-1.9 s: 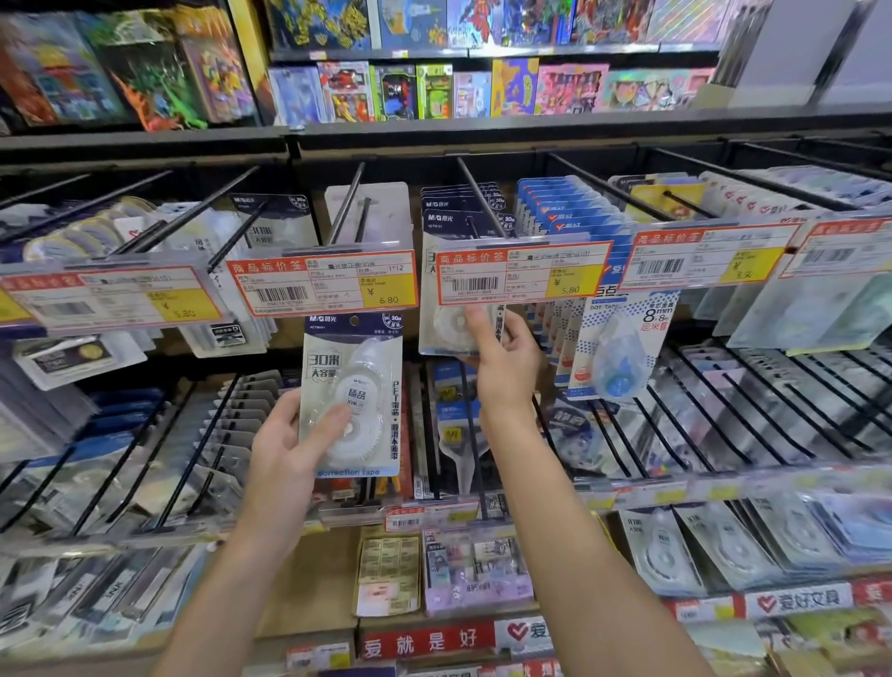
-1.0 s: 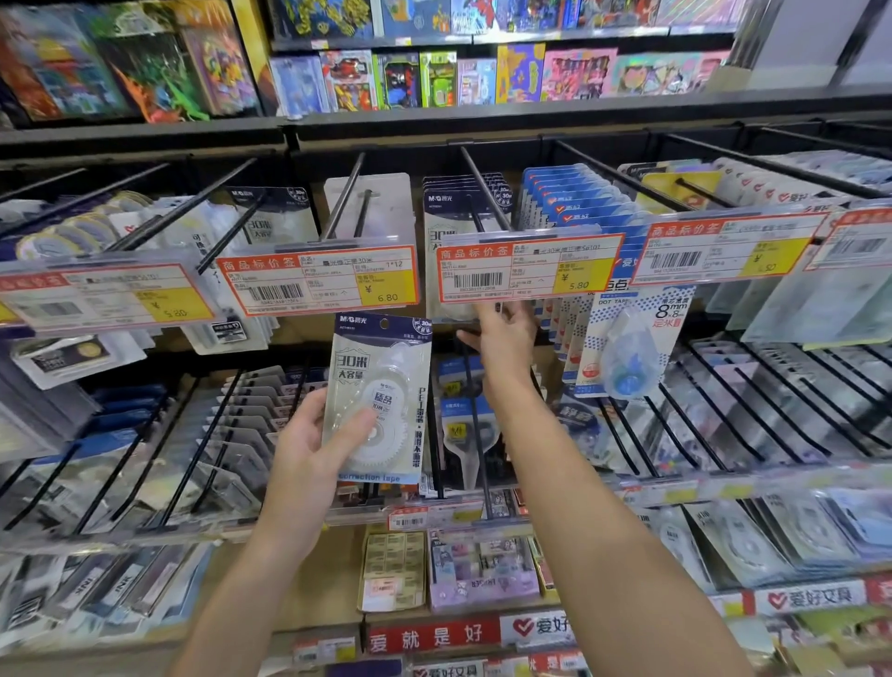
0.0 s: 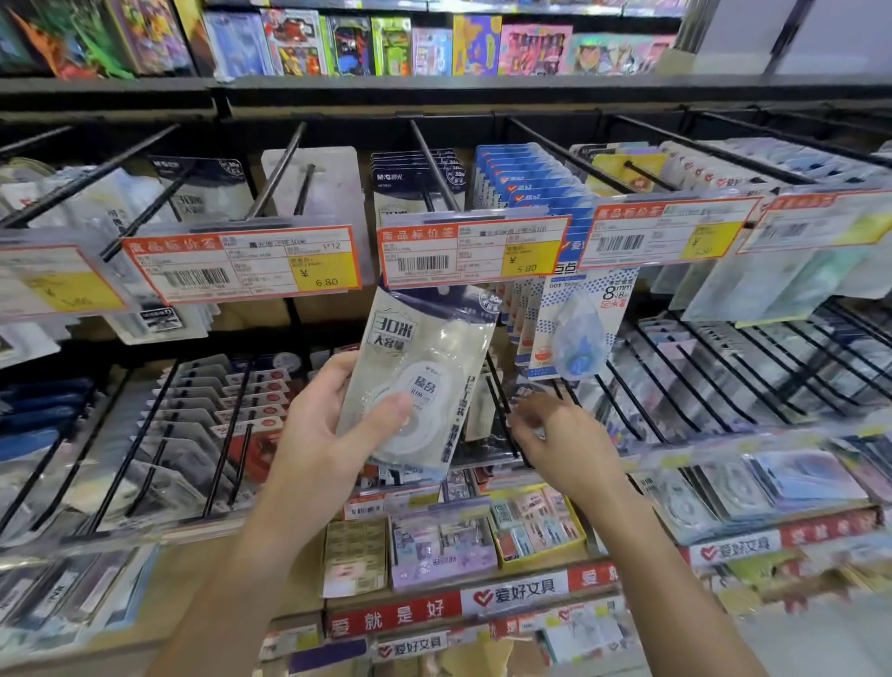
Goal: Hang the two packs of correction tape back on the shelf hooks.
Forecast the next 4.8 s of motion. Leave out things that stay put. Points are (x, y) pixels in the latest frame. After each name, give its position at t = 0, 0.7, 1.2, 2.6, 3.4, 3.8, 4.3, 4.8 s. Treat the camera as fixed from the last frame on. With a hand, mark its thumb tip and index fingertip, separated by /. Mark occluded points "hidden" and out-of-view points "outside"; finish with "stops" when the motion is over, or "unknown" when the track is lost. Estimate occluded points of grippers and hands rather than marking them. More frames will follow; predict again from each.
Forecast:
M&G correction tape pack with navy top: (417, 377) (422, 362) (444, 336) (463, 389) (441, 359) (453, 357) (452, 366) (449, 349)
left hand: (405, 404)/(402, 361) (408, 383)/(401, 340) (440, 363)/(438, 330) (454, 411)/(448, 385) (436, 372)/(424, 369) (445, 371)/(435, 365) (445, 379)/(436, 371) (438, 349)/(437, 355)
right hand: (514, 410)/(516, 414) (515, 411)/(524, 427) (518, 411)/(535, 440) (515, 412)/(528, 433) (515, 415)/(531, 438) (510, 414)/(521, 433) stops

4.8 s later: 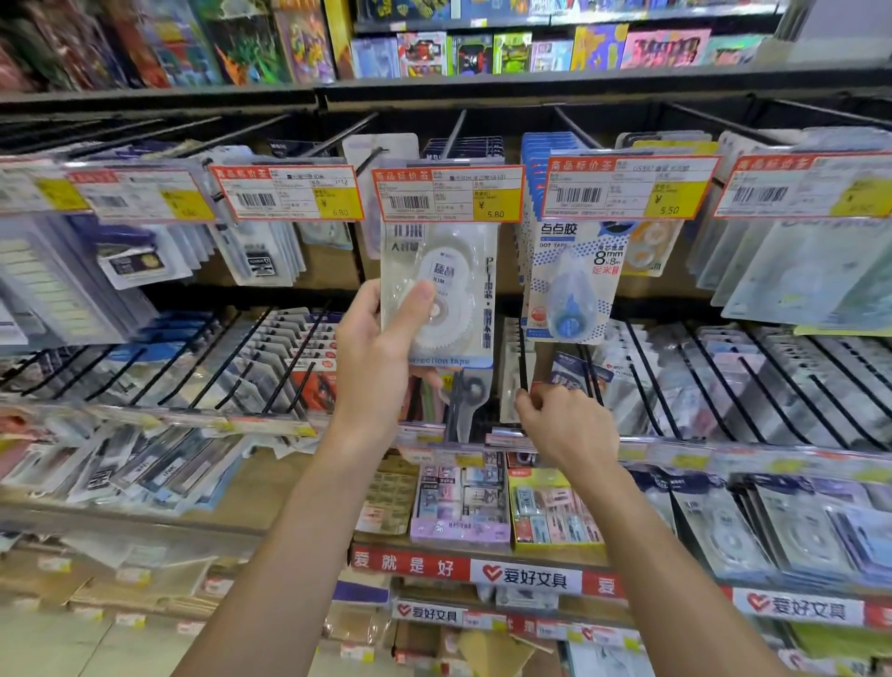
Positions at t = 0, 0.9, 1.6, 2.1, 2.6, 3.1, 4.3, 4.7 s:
M&G correction tape pack with navy top: (438, 286) (434, 300) (445, 302) (455, 262) (459, 239) (462, 243) (462, 243) hidden
left hand: (427, 283)/(428, 291) (425, 314)/(424, 312) (433, 313)/(430, 313) (448, 269)/(436, 286) (456, 244)/(447, 261) (450, 284)/(426, 295) outside outside
right hand: (524, 383)/(537, 409) (526, 383)/(537, 412) (524, 383)/(537, 415) (527, 383)/(539, 411) (529, 383)/(539, 410) (530, 384)/(540, 413) outside outside

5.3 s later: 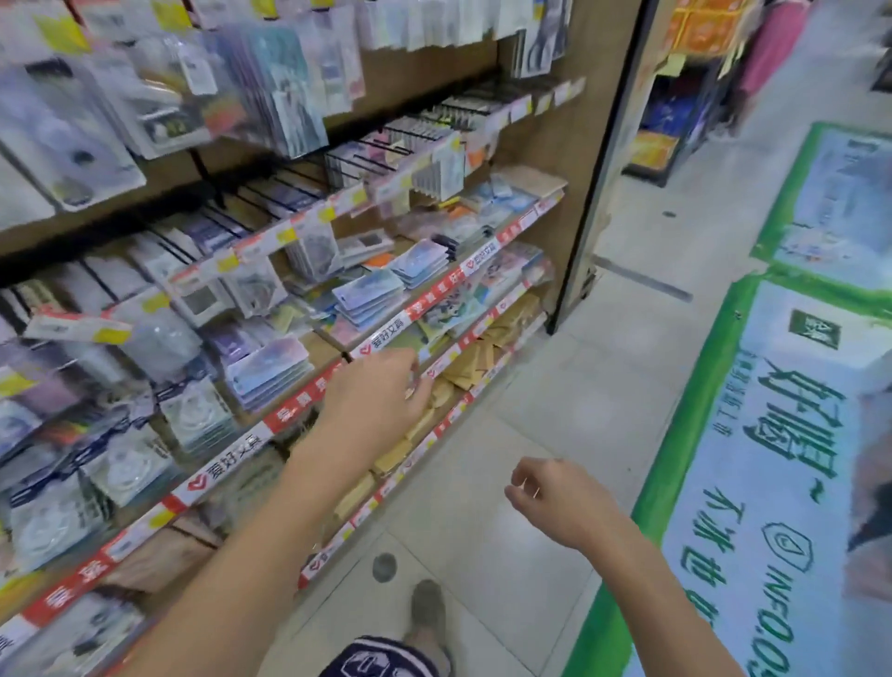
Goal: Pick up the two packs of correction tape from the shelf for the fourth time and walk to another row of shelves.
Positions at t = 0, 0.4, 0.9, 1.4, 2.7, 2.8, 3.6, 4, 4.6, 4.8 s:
M&G correction tape pack with navy top: hidden (476, 234) (476, 234) (476, 234) (476, 234) (479, 240) (478, 244) (489, 221) (518, 208) (522, 206)
left hand: (428, 373)/(412, 373) (492, 294)/(478, 296) (531, 240)/(516, 250) (521, 218)/(507, 225) (533, 216)/(517, 229) (533, 217)/(521, 231) (541, 221)/(526, 235) (537, 218)/(529, 233) (493, 207)/(499, 223) (492, 208)/(499, 227)
right hand: (507, 484)/(512, 484) (562, 339)/(565, 346) (571, 228)/(574, 232) (551, 182)/(551, 189) (496, 199)/(483, 206) (498, 203)/(481, 205) (502, 210)/(482, 207) (508, 181)/(499, 201) (528, 170)/(526, 175) (533, 169)/(531, 172)

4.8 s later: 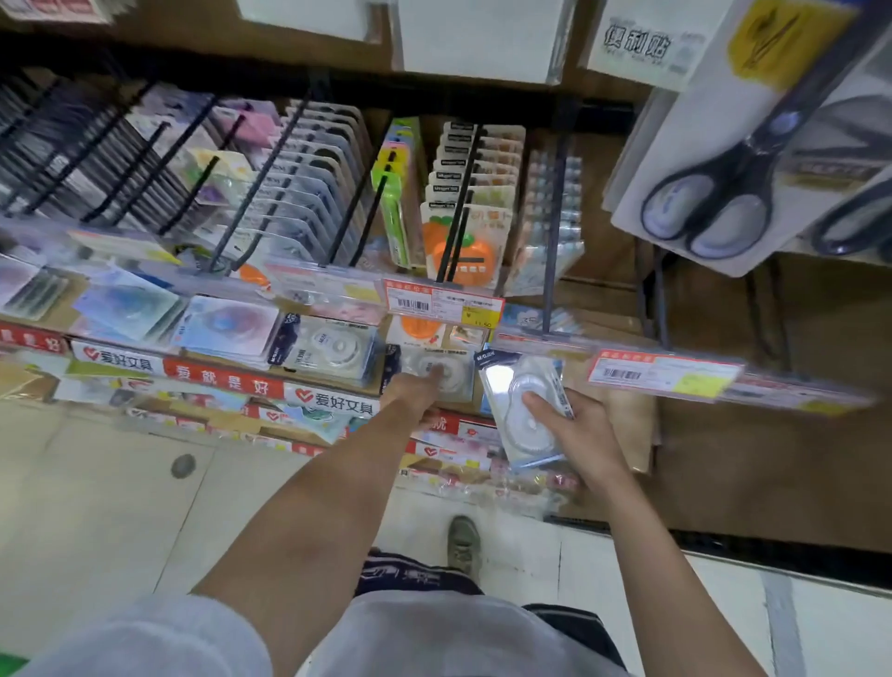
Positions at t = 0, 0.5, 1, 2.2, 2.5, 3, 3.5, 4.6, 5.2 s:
M&G correction tape pack with navy top: (525, 406) (529, 413) (532, 414) (514, 410) (485, 411) (343, 422) outside outside outside
M&G correction tape pack with navy top: (431, 373) (431, 372) (432, 367) (422, 401) (412, 421) (267, 463) outside outside outside
left hand: (443, 363)/(429, 395) (452, 361)/(403, 387) (473, 371)/(407, 384) (450, 414)/(405, 403) (431, 445)/(407, 427) (291, 492)/(273, 470) outside outside outside
right hand: (524, 397)/(526, 397) (530, 403)/(529, 408) (534, 402)/(531, 398) (518, 402)/(516, 404) (485, 405)/(487, 416) (333, 417)/(334, 425) outside outside outside

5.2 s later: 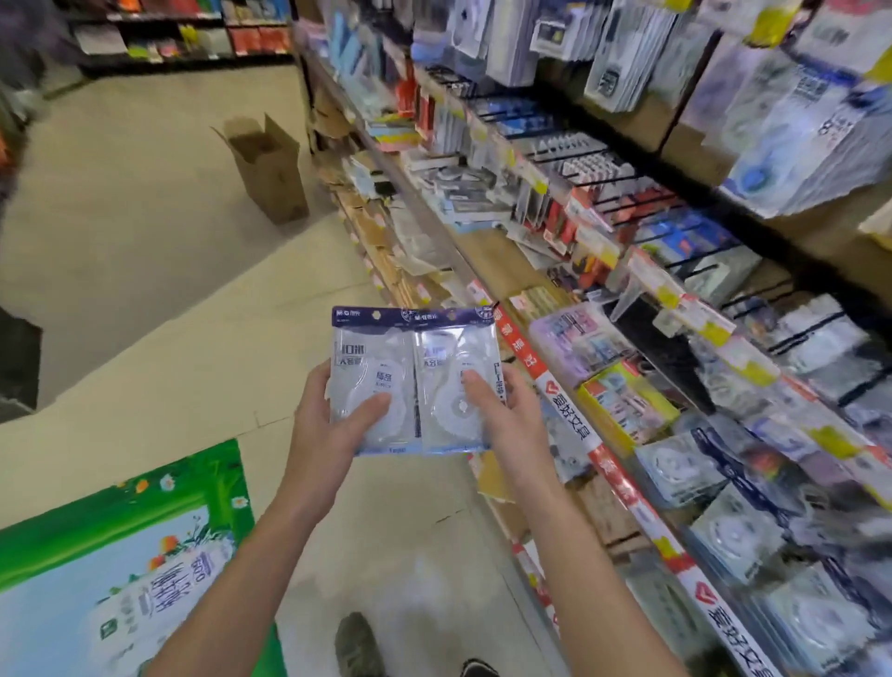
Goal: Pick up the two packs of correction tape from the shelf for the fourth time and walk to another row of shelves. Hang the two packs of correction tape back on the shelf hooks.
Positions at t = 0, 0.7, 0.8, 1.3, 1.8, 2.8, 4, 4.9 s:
M&G correction tape pack with navy top: (460, 381) (485, 230) (496, 211) (565, 180) (633, 165) (698, 135) (703, 137) (733, 138)
M&G correction tape pack with navy top: (374, 381) (419, 197) (433, 175) (511, 133) (572, 119) (611, 135) (582, 131) (591, 112)
left hand: (392, 400)/(364, 361) (423, 211)/(417, 180) (440, 190)/(432, 160) (513, 148)/(514, 121) (570, 121)/(581, 110) (605, 146)/(620, 119) (576, 139)/(587, 120) (587, 122)/(600, 98)
right hand: (466, 374)/(469, 360) (488, 212)/(493, 209) (500, 192)/(506, 191) (565, 154)/(569, 162) (626, 132)/(631, 150) (685, 105)/(693, 116) (690, 115)/(694, 119) (714, 126)/(696, 145)

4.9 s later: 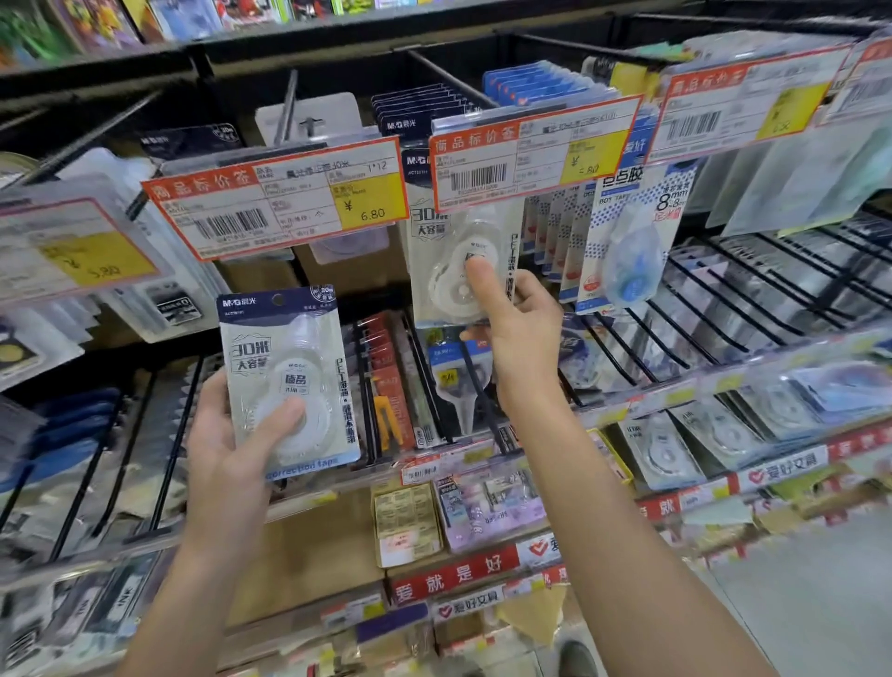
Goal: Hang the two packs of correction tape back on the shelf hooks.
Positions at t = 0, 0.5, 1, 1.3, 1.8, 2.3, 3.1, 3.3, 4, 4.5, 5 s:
M&G correction tape pack with navy top: (466, 248) (452, 233) (446, 217) (439, 216) (441, 216) (445, 219) (445, 219) (445, 219) hidden hidden hidden
M&G correction tape pack with navy top: (288, 384) (292, 386) (285, 391) (276, 395) (276, 403) (356, 377) (430, 335) (455, 321) (495, 304) (515, 307) (512, 285)
left hand: (307, 400)/(269, 358) (297, 409)/(274, 361) (299, 409)/(267, 366) (282, 418)/(260, 366) (281, 428)/(256, 372) (365, 405)/(337, 352) (443, 365)/(399, 305) (481, 342)/(424, 291) (516, 332)/(458, 269) (537, 327)/(476, 261) (512, 298)/(471, 251)
right hand: (471, 263)/(486, 296) (459, 235)/(469, 263) (453, 219)/(474, 240) (447, 219)/(473, 240) (442, 223)/(479, 235) (506, 341)/(515, 337) (547, 353)/(558, 364) (547, 355)/(559, 365) (549, 352)/(552, 360) (549, 354)/(550, 359) (550, 354)/(558, 367)

